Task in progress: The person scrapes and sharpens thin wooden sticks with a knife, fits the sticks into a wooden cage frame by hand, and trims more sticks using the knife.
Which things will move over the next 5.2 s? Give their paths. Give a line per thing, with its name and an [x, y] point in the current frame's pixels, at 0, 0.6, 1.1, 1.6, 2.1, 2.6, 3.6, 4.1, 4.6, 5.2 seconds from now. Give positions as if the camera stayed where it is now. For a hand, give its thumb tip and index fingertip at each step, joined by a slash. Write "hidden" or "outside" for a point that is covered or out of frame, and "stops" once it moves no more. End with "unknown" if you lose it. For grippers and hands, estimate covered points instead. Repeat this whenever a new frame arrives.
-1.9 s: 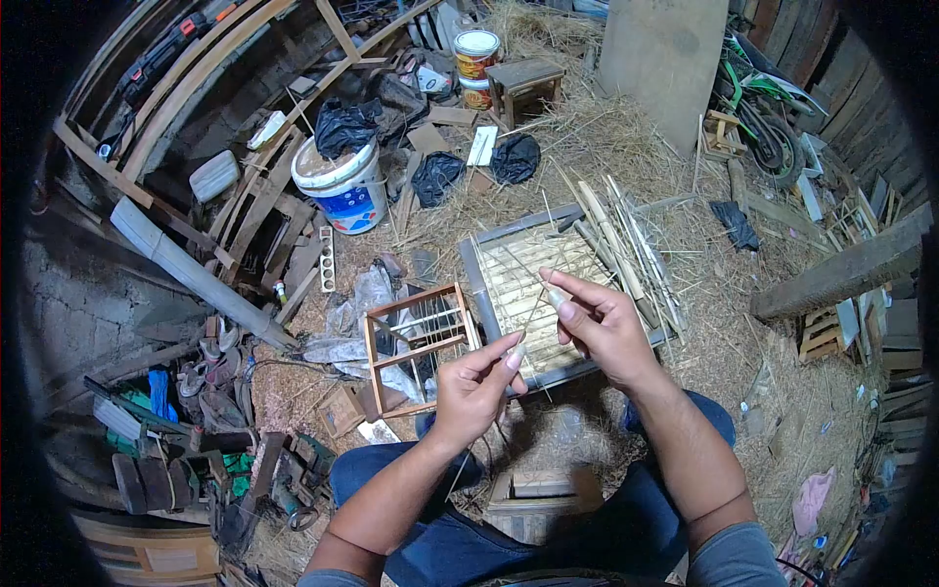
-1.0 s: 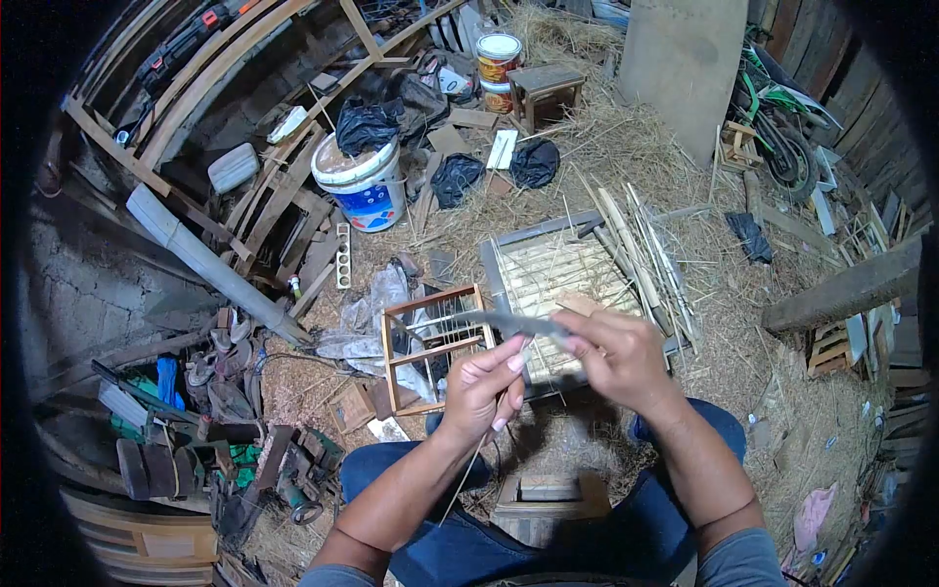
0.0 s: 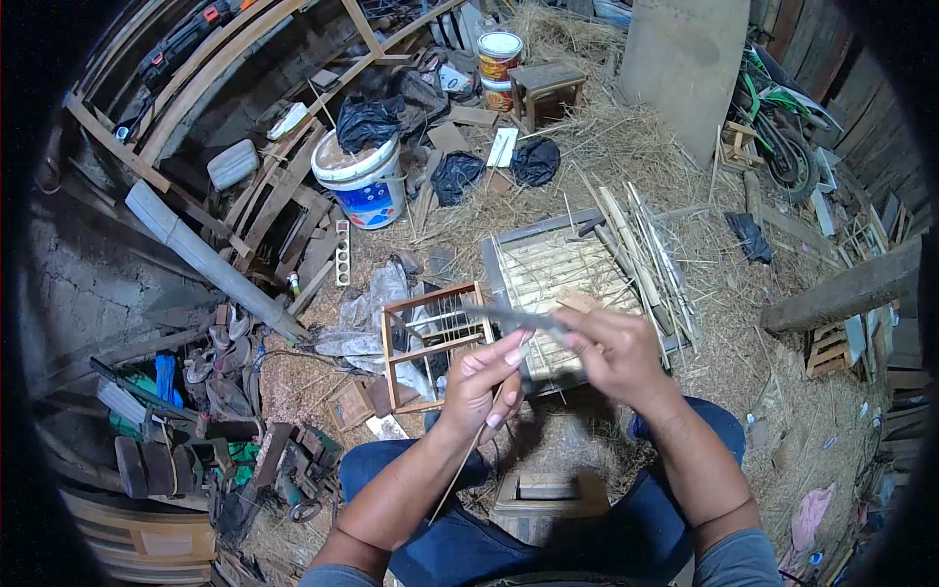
knife with dark handle: [534, 320] [527, 334] [521, 339] [521, 341] [535, 323] [543, 322] [544, 318] [524, 346] [536, 336] [530, 340]
thin wooden stick: [478, 433] [483, 434] [482, 435] [482, 437] [476, 435] [467, 423] [494, 418] [488, 425] [482, 424] [475, 429]
left hand: [513, 352]/[534, 333] [521, 349]/[530, 330] [520, 353]/[533, 334] [516, 349]/[534, 333] [515, 357]/[536, 331] [505, 354]/[534, 325] [528, 350]/[546, 336] [524, 355]/[538, 367] [525, 349]/[542, 344] [515, 345]/[531, 344]
right hand: [566, 335]/[557, 314] [563, 345]/[552, 327] [555, 353]/[547, 330] [560, 353]/[550, 332] [563, 341]/[557, 318] [573, 336]/[568, 312] [566, 340]/[555, 319] [562, 366]/[551, 335] [569, 350]/[562, 325] [563, 356]/[555, 334]

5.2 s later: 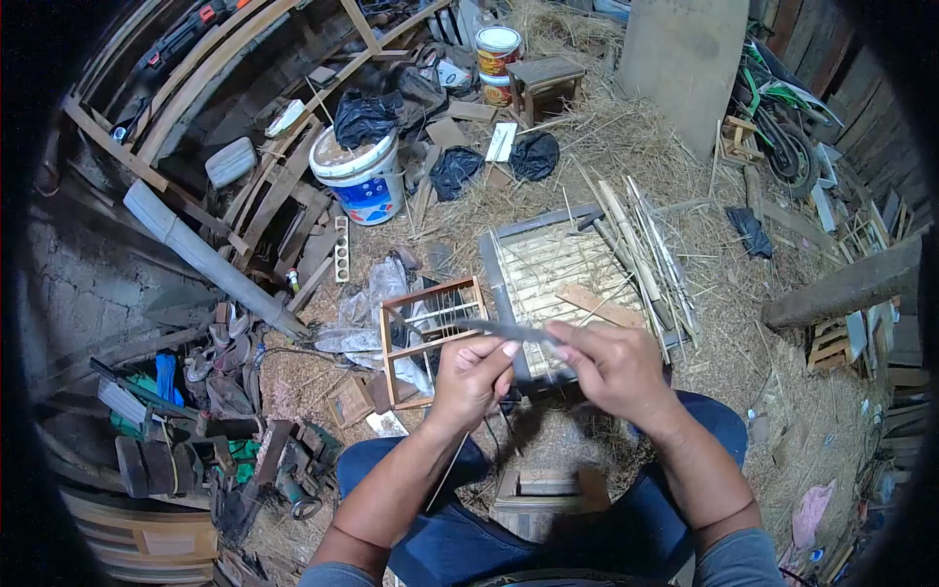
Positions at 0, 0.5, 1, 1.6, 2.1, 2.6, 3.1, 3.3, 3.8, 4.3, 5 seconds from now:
knife with dark handle: [528, 335] [534, 328] [539, 321] [533, 328] [534, 322] [533, 329] [526, 333] [519, 333] [536, 321] [550, 300] [529, 329]
left hand: [512, 341]/[529, 340] [521, 342]/[533, 329] [518, 344]/[535, 343] [515, 339]/[532, 348] [500, 344]/[528, 322] [507, 342]/[537, 322] [502, 348]/[532, 325] [510, 353]/[533, 327] [518, 350]/[541, 324] [513, 349]/[531, 321] [515, 341]/[536, 357]
right hand: [561, 351]/[553, 329] [570, 340]/[563, 320] [571, 334]/[564, 317] [570, 338]/[560, 321] [567, 336]/[559, 317] [569, 339]/[558, 320] [562, 339]/[551, 320] [558, 343]/[547, 326] [568, 337]/[560, 322] [575, 321]/[569, 307] [564, 343]/[556, 321]

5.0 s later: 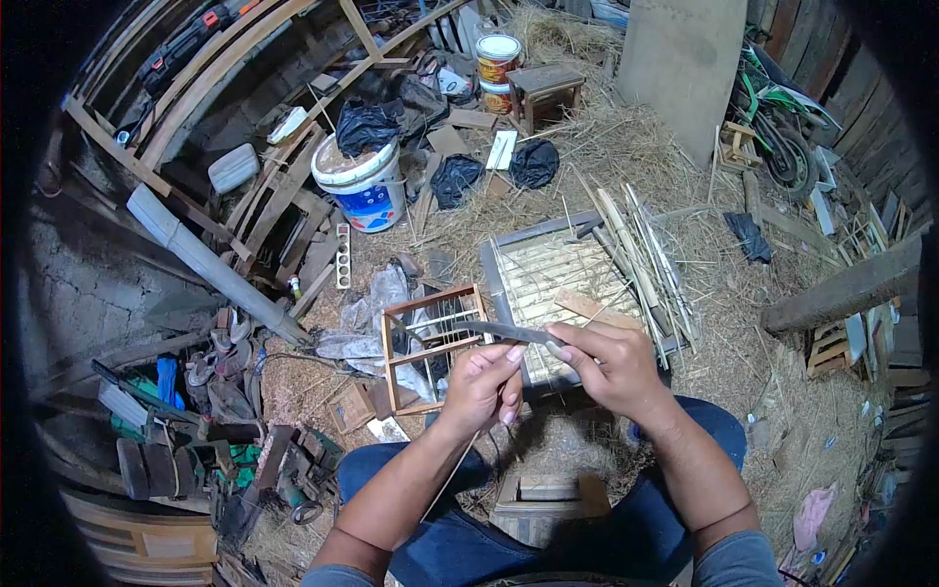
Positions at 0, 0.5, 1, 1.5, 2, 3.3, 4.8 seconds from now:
knife with dark handle: [528, 336] [522, 345] [550, 310] [546, 312] [536, 332] [592, 269] [580, 280]
thin wooden stick: [475, 433] [479, 425] [480, 426] [485, 423] [486, 423] [491, 424] [499, 426]
left hand: [514, 348]/[535, 363] [528, 357]/[533, 349] [523, 355]/[529, 345] [526, 355]/[526, 341] [525, 359]/[526, 342] [537, 363]/[541, 350] [535, 368]/[548, 356]
right hand: [562, 349]/[555, 327] [558, 361]/[549, 336] [578, 330]/[572, 307] [572, 333]/[566, 312] [564, 350]/[556, 330] [588, 300]/[583, 296] [567, 312]/[570, 324]

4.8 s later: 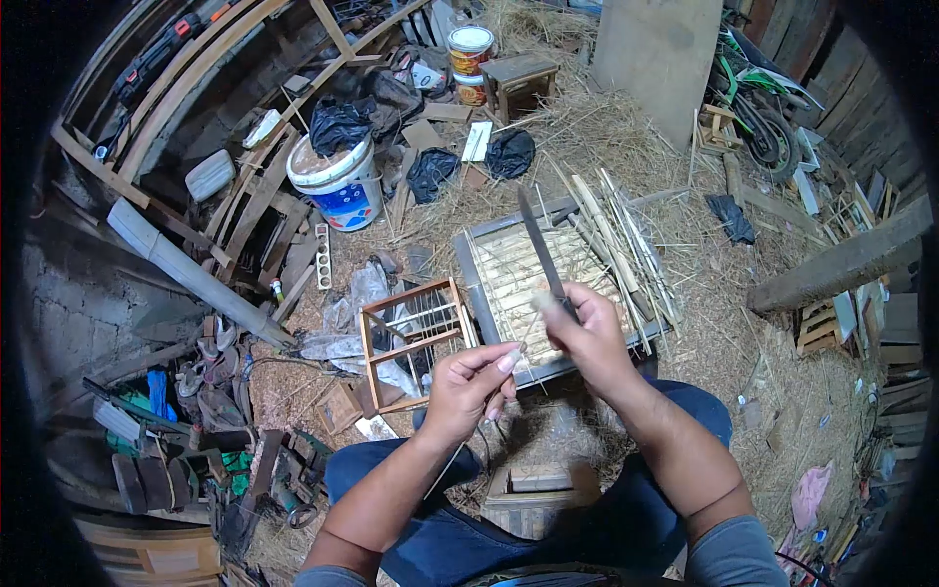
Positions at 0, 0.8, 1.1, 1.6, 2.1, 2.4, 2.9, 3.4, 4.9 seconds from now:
knife with dark handle: [549, 267] [510, 312] [493, 343] [498, 343] [517, 311] [494, 344] [501, 341] [568, 267] [513, 325]
thin wooden stick: [475, 420] [448, 424] [449, 424] [451, 425] [450, 420] [449, 418] [449, 430] [458, 428] [463, 422]
left hand: [508, 360]/[521, 347] [472, 353]/[500, 332] [476, 353]/[497, 321] [479, 360]/[504, 321] [478, 358]/[501, 313] [478, 367]/[501, 318] [483, 355]/[508, 317] [492, 363]/[528, 328] [492, 349]/[518, 325]
right hand: [537, 301]/[541, 314] [539, 328]/[538, 316] [525, 350]/[524, 337] [533, 343]/[531, 332] [542, 327]/[545, 316] [530, 350]/[529, 335] [533, 350]/[534, 337] [550, 313]/[550, 313] [545, 337]/[546, 329]

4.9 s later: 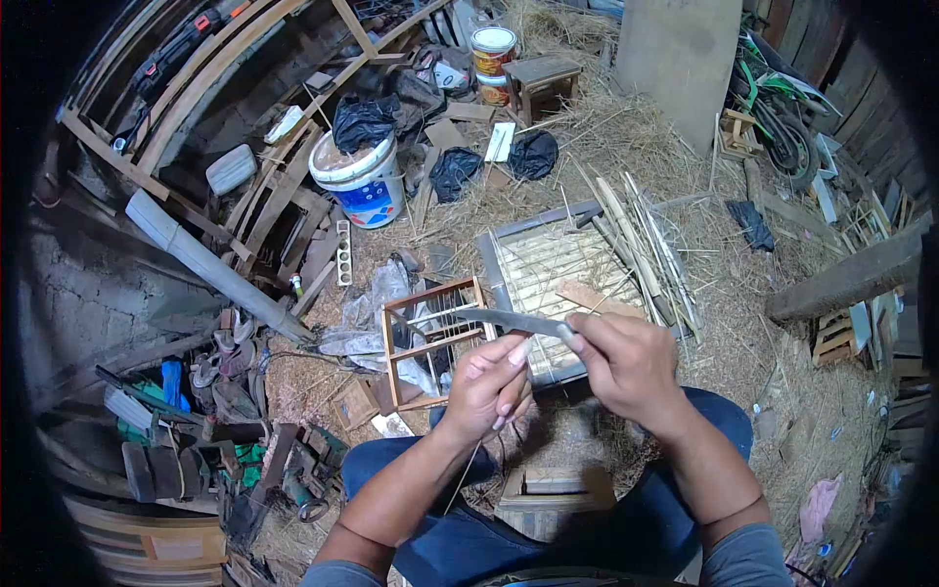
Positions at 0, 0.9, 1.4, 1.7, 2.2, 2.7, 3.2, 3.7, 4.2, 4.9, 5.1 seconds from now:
knife with dark handle: [541, 326] [555, 301] [543, 313] [546, 311] [522, 337] [530, 338] [525, 336] [539, 318] [527, 334] [537, 318] [540, 315]
left hand: [520, 349]/[545, 326] [525, 355]/[543, 317] [521, 347]/[542, 313] [520, 352]/[547, 319] [517, 347]/[535, 324] [515, 348]/[536, 322] [518, 351]/[534, 322] [513, 344]/[533, 318] stops
right hand: [573, 338]/[574, 330] [584, 315]/[585, 308] [578, 323]/[578, 314] [570, 322]/[567, 291] [556, 349]/[554, 331] [561, 345]/[556, 330] [565, 336]/[563, 321] [573, 326]/[573, 316] [565, 331]/[562, 321] [569, 326]/[569, 319] [576, 324]/[573, 314]

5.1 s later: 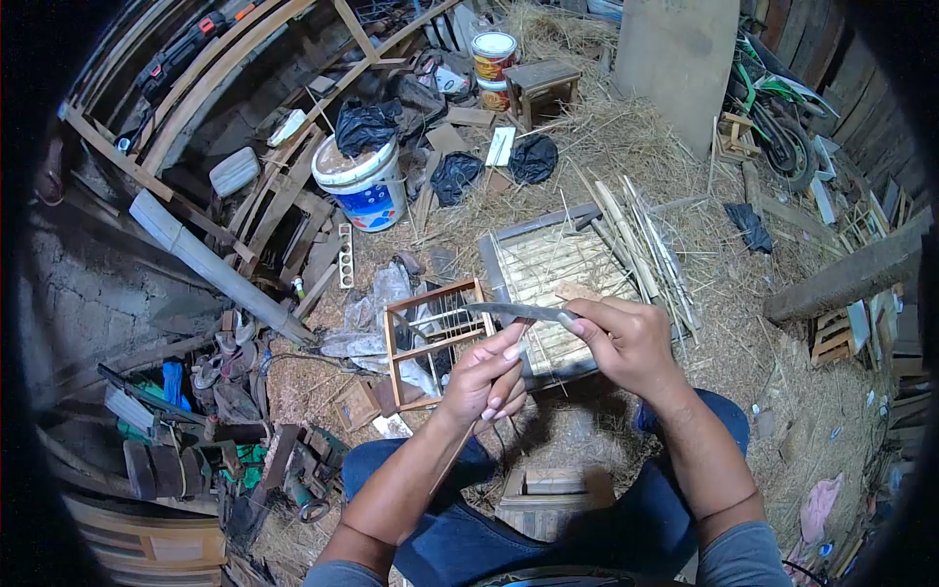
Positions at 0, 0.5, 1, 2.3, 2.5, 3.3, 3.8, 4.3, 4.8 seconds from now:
knife with dark handle: [540, 313] [537, 322] [532, 326] [536, 318] [519, 336] [529, 329] [561, 267] [527, 336] [584, 259]
thin wooden stick: [480, 412] [471, 415] [471, 416] [484, 412] [482, 412] [480, 412] [497, 408] [485, 407] [506, 410]
left hand: [512, 348]/[532, 313] [504, 354]/[527, 320] [503, 355]/[528, 320] [509, 350]/[530, 325] [503, 346]/[526, 321] [506, 350]/[526, 322] [521, 356]/[544, 333] [509, 349]/[534, 322] [537, 360]/[556, 345]
right hand: [575, 321]/[572, 312] [571, 323]/[567, 314] [571, 330]/[566, 320] [570, 330]/[562, 317] [558, 346]/[552, 333] [560, 333]/[557, 320] [580, 285]/[556, 282] [552, 352]/[543, 331] [567, 301]/[573, 310]

